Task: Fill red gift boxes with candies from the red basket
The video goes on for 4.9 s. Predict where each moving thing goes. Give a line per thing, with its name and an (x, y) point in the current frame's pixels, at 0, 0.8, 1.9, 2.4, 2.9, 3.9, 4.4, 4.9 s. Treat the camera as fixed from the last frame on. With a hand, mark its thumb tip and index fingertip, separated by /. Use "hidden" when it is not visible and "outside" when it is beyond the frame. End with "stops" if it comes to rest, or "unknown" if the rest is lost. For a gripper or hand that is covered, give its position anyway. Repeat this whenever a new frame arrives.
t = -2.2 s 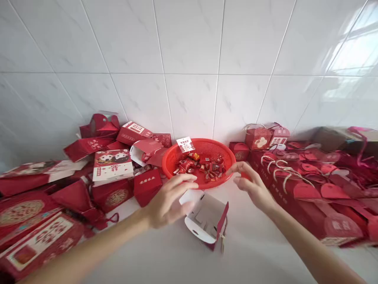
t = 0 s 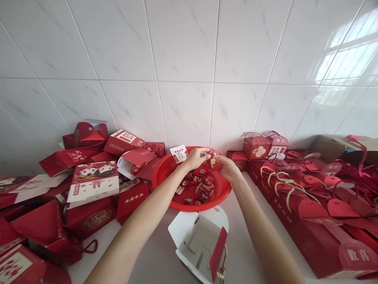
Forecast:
red gift box with rope handle: (201, 245) (201, 245) (201, 245) (201, 245) (201, 245) (204, 254) stops
handful of red wrapped candies: (213, 160) (217, 158) (218, 159) (218, 159) (222, 157) (203, 218) (194, 259) (194, 259)
left hand: (212, 156)/(213, 152) (201, 178)/(198, 177) (206, 200)/(207, 193) (203, 194)/(202, 187) (207, 162)/(206, 156) (184, 268)/(183, 234) (188, 267)/(193, 225) unknown
right hand: (212, 157)/(215, 156) (215, 156)/(218, 155) (218, 153)/(219, 152) (219, 157)/(221, 153) (218, 149)/(221, 153) (197, 219)/(188, 222) (196, 193)/(191, 200) (193, 220)/(188, 226)

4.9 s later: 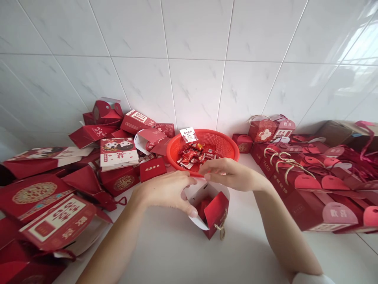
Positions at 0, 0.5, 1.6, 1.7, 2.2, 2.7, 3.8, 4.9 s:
red gift box with rope handle: (210, 210) (210, 211) (224, 217) (224, 218) (218, 202) (221, 202) (228, 203) (233, 204)
right hand: (206, 178)/(201, 183) (217, 199)/(216, 188) (235, 188)/(236, 184) (235, 187)/(234, 188) (232, 193)/(234, 198) (254, 184)/(253, 188) (233, 202)/(230, 190) (235, 182)/(244, 193)

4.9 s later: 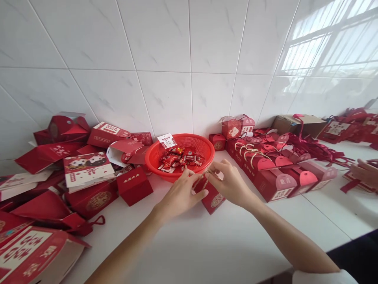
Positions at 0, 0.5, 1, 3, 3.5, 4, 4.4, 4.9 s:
red gift box with rope handle: (211, 194) (218, 197) (239, 179) (258, 126) stops
red gift box with gold lettering: (135, 185) (135, 185) (135, 185) (135, 185) (135, 185) (135, 185) (135, 206) (160, 235)
left hand: (207, 190)/(206, 181) (215, 189)/(215, 187) (211, 189)/(209, 186) unknown
right hand: (209, 174)/(216, 181) (213, 181)/(217, 185) (248, 149)/(252, 155) (255, 119)/(258, 120) (252, 108)/(251, 105) (198, 189)/(193, 193) (182, 201)/(182, 204) (170, 201)/(169, 203)

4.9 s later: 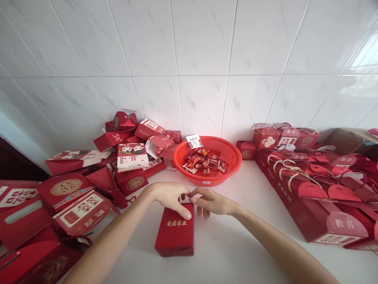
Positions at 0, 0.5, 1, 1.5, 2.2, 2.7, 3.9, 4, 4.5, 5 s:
red gift box with gold lettering: (176, 230) (182, 232) (196, 209) (199, 208) (194, 212) (194, 213) (199, 208) stops
left hand: (190, 220)/(188, 203) (196, 221)/(195, 199) (193, 199)/(196, 196) (192, 191)/(200, 189) (190, 186)/(193, 186) unknown
right hand: (190, 201)/(189, 202) (190, 203)/(196, 204) (211, 203)/(212, 205) (216, 209)/(213, 213) (199, 229)/(196, 227) (206, 250)/(194, 201) (211, 153)/(213, 157) (211, 152)/(212, 156) (216, 148)/(218, 150) (224, 145)/(225, 145)

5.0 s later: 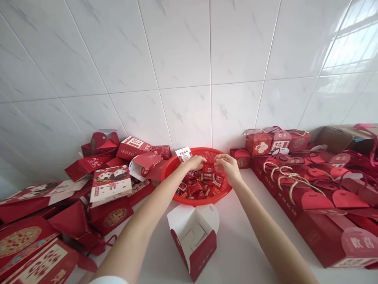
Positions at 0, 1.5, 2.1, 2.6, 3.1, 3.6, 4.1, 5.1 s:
handful of red and yellow wrapped candies: (219, 165) (217, 160) (214, 155) (217, 156) (226, 156) (226, 156) (226, 156) (223, 156)
left hand: (200, 170)/(206, 168) (209, 161)/(212, 159) (207, 155)/(209, 154) (210, 160)/(207, 148) (203, 172)/(207, 173) (214, 181)/(218, 178) (212, 184)/(214, 181) (210, 159)/(216, 158)
right hand: (216, 159)/(217, 158) (219, 154)/(220, 157) (222, 147)/(220, 153) (218, 152)/(218, 154) (223, 150)/(224, 151) (226, 150)/(225, 150) (224, 151)/(225, 152) (218, 152)/(221, 151)

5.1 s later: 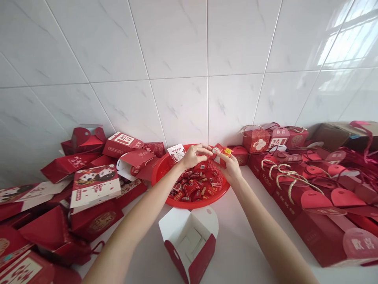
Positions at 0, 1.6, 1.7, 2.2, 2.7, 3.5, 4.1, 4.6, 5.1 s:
red gift box with gold lettering: (190, 245) (190, 245) (190, 245) (194, 251) (195, 272) (194, 270) (195, 248) (194, 260) (196, 261)
handful of red and yellow wrapped candies: (221, 154) (215, 162) (212, 172) (191, 199) (178, 240) (193, 265) (187, 258) (187, 258) hidden
left hand: (207, 157)/(213, 156) (197, 177)/(199, 173) (189, 193)/(189, 186) (172, 254)/(183, 225) (170, 267)/(186, 240) (172, 267)/(194, 232) (178, 246)/(191, 217) (176, 259)/(183, 235) (181, 283)/(183, 267)
right hand: (215, 150)/(218, 149) (207, 167)/(208, 160) (203, 184)/(202, 172) (185, 223)/(189, 217) (182, 261)/(176, 247) (194, 255)/(183, 274) (210, 228)/(206, 227) (210, 263)/(210, 227) (207, 243)/(202, 218)

